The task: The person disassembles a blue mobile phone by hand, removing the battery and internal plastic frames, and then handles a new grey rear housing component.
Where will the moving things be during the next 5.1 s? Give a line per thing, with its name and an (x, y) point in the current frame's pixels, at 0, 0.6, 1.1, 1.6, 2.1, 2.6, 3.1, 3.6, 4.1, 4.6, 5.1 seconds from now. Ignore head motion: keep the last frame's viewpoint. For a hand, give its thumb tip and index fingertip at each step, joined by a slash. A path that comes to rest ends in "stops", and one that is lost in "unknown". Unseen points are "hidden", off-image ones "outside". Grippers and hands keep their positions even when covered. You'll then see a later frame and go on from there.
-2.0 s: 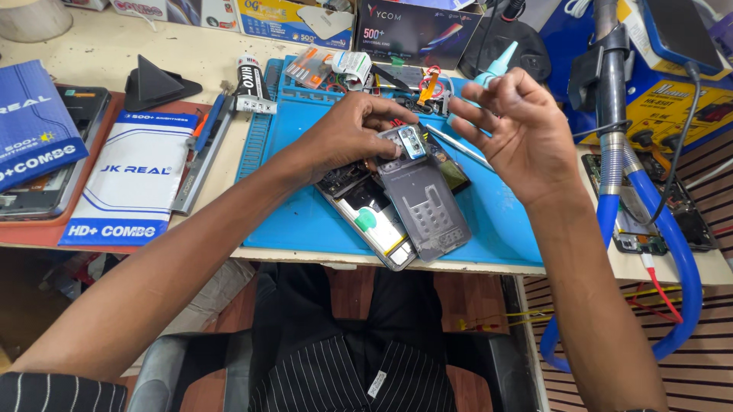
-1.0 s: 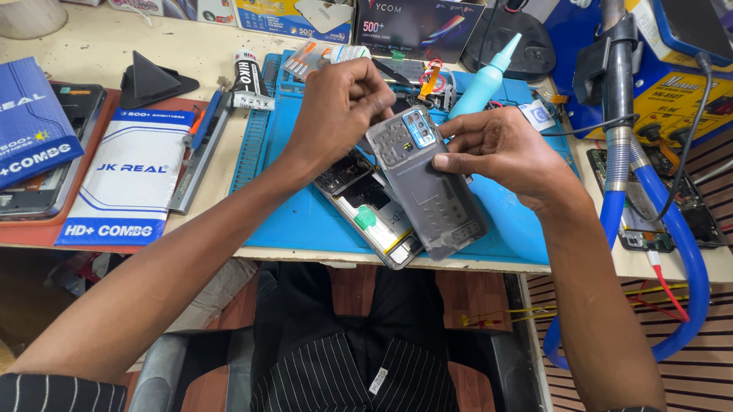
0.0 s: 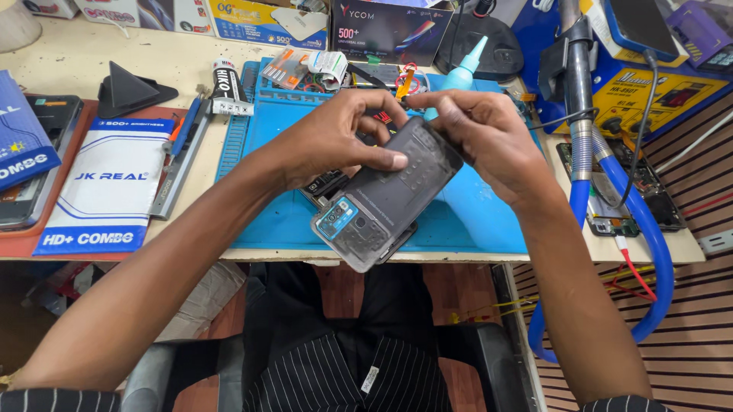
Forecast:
grey phone back cover: (387, 193) (389, 175) (362, 203) (364, 200) (366, 207) (367, 207) (373, 208) (367, 210) (373, 212) stops
left hand: (404, 169)/(404, 134) (384, 137)/(386, 118) (390, 131)/(388, 151) (392, 129)/(388, 151) (386, 134)/(386, 156) (387, 134)/(387, 154) (389, 135)/(389, 154) (387, 143)/(386, 155) (400, 155)/(401, 147) (396, 149)/(402, 145) (387, 149)/(392, 141)
right hand: (442, 108)/(415, 109) (426, 132)/(413, 117) (413, 146)/(408, 143) (416, 127)/(405, 138) (404, 140)/(398, 148) (404, 140)/(398, 145) (403, 132)/(396, 128) (404, 144)/(402, 139) (405, 137)/(410, 132) (408, 137)/(410, 132) (422, 127)/(426, 130)

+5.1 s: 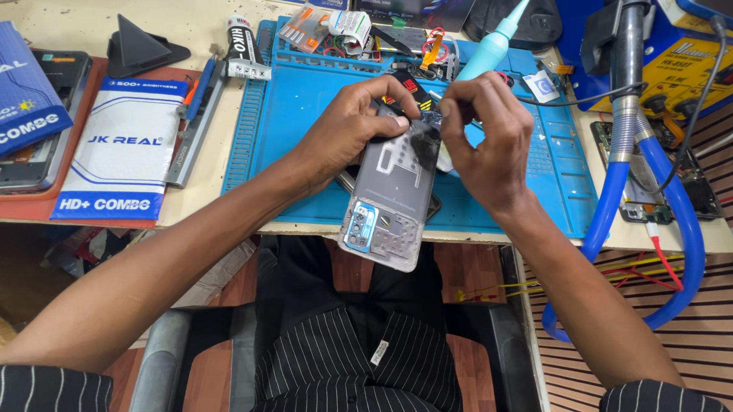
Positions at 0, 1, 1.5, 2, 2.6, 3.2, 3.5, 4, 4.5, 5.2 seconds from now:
grey phone back cover: (392, 191) (394, 195) (402, 184) (421, 196) (417, 199) (417, 201) (419, 199) (420, 196) (429, 168) (439, 171)
left hand: (408, 123)/(414, 114) (425, 145)/(412, 117) (414, 117)/(415, 116) (421, 149)/(420, 142) (417, 151)/(412, 141) (419, 153)/(413, 141) (417, 151)/(413, 139) (421, 142)/(416, 139) (403, 125)/(413, 96) (400, 120)/(401, 110)
right hand: (447, 100)/(452, 102) (440, 142)/(432, 137) (451, 122)/(435, 118) (420, 126)/(431, 115) (427, 133)/(431, 116) (432, 138)/(433, 120) (444, 136)/(434, 118) (433, 130)/(433, 121) (473, 87)/(455, 93) (434, 136)/(429, 97)

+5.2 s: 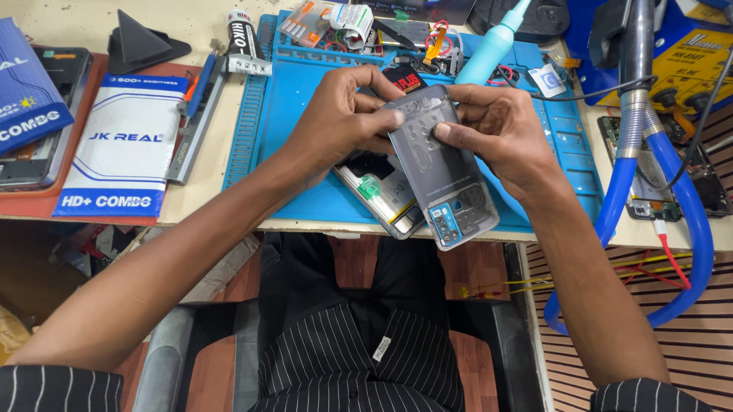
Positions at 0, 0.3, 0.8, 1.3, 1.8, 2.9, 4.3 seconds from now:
grey phone back cover: (441, 167) (445, 171) (448, 171) (440, 173) (439, 179) (440, 178) (427, 157)
left hand: (402, 115)/(403, 106) (404, 123)/(415, 110) (408, 116)/(418, 112) (411, 112)/(405, 118) (419, 118)/(404, 129) (417, 122)/(413, 128) (405, 101)/(402, 117)
right hand: (436, 131)/(431, 92) (440, 138)/(431, 101) (440, 136)/(428, 102) (435, 140)/(421, 105) (433, 146)/(419, 109) (432, 145)/(421, 106) (418, 123)/(403, 87)

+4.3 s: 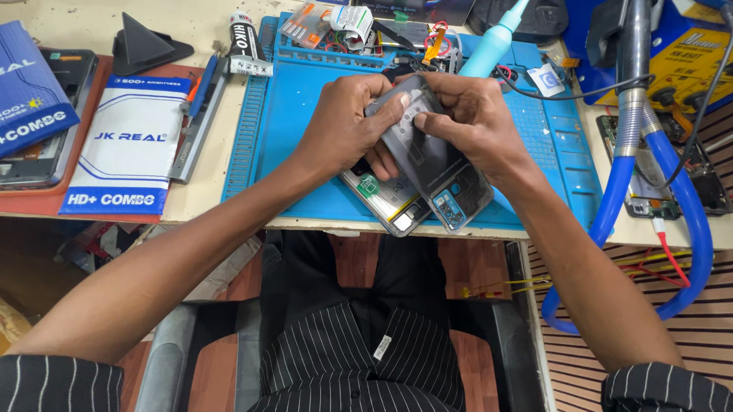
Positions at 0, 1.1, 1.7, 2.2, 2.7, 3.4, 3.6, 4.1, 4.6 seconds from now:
grey phone back cover: (428, 154) (443, 176) (445, 170) (428, 176) (446, 165) stops
left hand: (406, 99)/(403, 115) (403, 118)/(404, 124) (395, 131)/(417, 113) (413, 109)/(395, 129) (390, 132)/(418, 109) (402, 115)/(413, 112) (392, 123)/(417, 106) (397, 124)/(410, 108) (402, 131)/(407, 117)
right hand: (420, 121)/(404, 85) (423, 144)/(406, 105) (429, 140)/(417, 99) (416, 146)/(405, 106) (430, 136)/(423, 96) (428, 128)/(425, 84) (432, 130)/(430, 86) (428, 136)/(422, 94) (427, 138)/(420, 95)

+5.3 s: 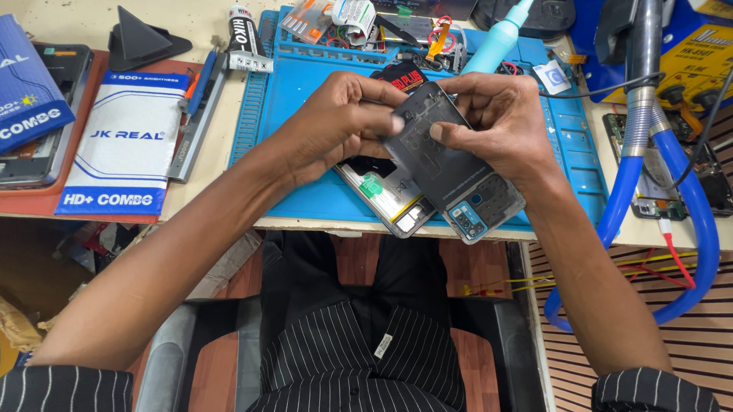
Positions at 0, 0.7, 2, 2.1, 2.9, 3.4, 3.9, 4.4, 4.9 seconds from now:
left hand: (399, 124)/(416, 108) (390, 130)/(428, 102) (415, 104)/(417, 105) (410, 115)/(418, 105) (409, 94)/(408, 110) (391, 113)/(418, 97) (407, 110)/(413, 108) (391, 121)/(417, 101) (405, 102)/(414, 100)

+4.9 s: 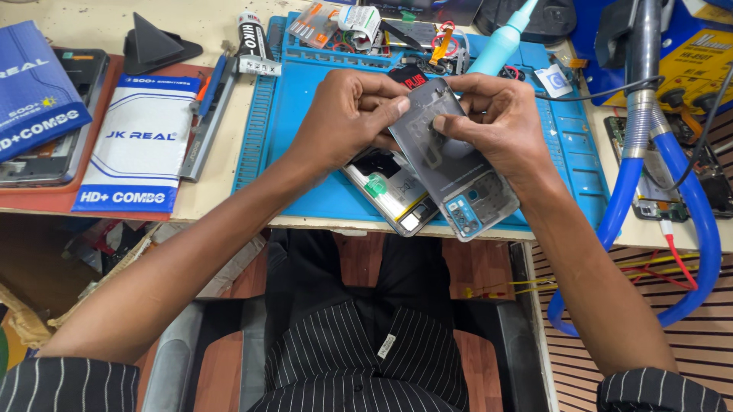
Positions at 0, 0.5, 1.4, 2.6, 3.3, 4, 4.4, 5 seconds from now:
grey phone back cover: (450, 158) (450, 161) (445, 160) (465, 153) (481, 148) (480, 112) (473, 88) (480, 88)
left hand: (409, 102)/(417, 100) (410, 103)/(417, 104) (408, 102)/(403, 114) (374, 102)/(375, 106) (412, 143)/(408, 116) (395, 103)/(395, 97) (407, 122)/(401, 131) (410, 120)/(416, 123)
right hand: (437, 125)/(437, 91) (438, 124)/(440, 86) (433, 125)/(436, 87) (456, 120)/(446, 94) (469, 117)/(464, 88) (584, 30)/(476, 59) (440, 126)/(445, 87) (448, 124)/(458, 79)

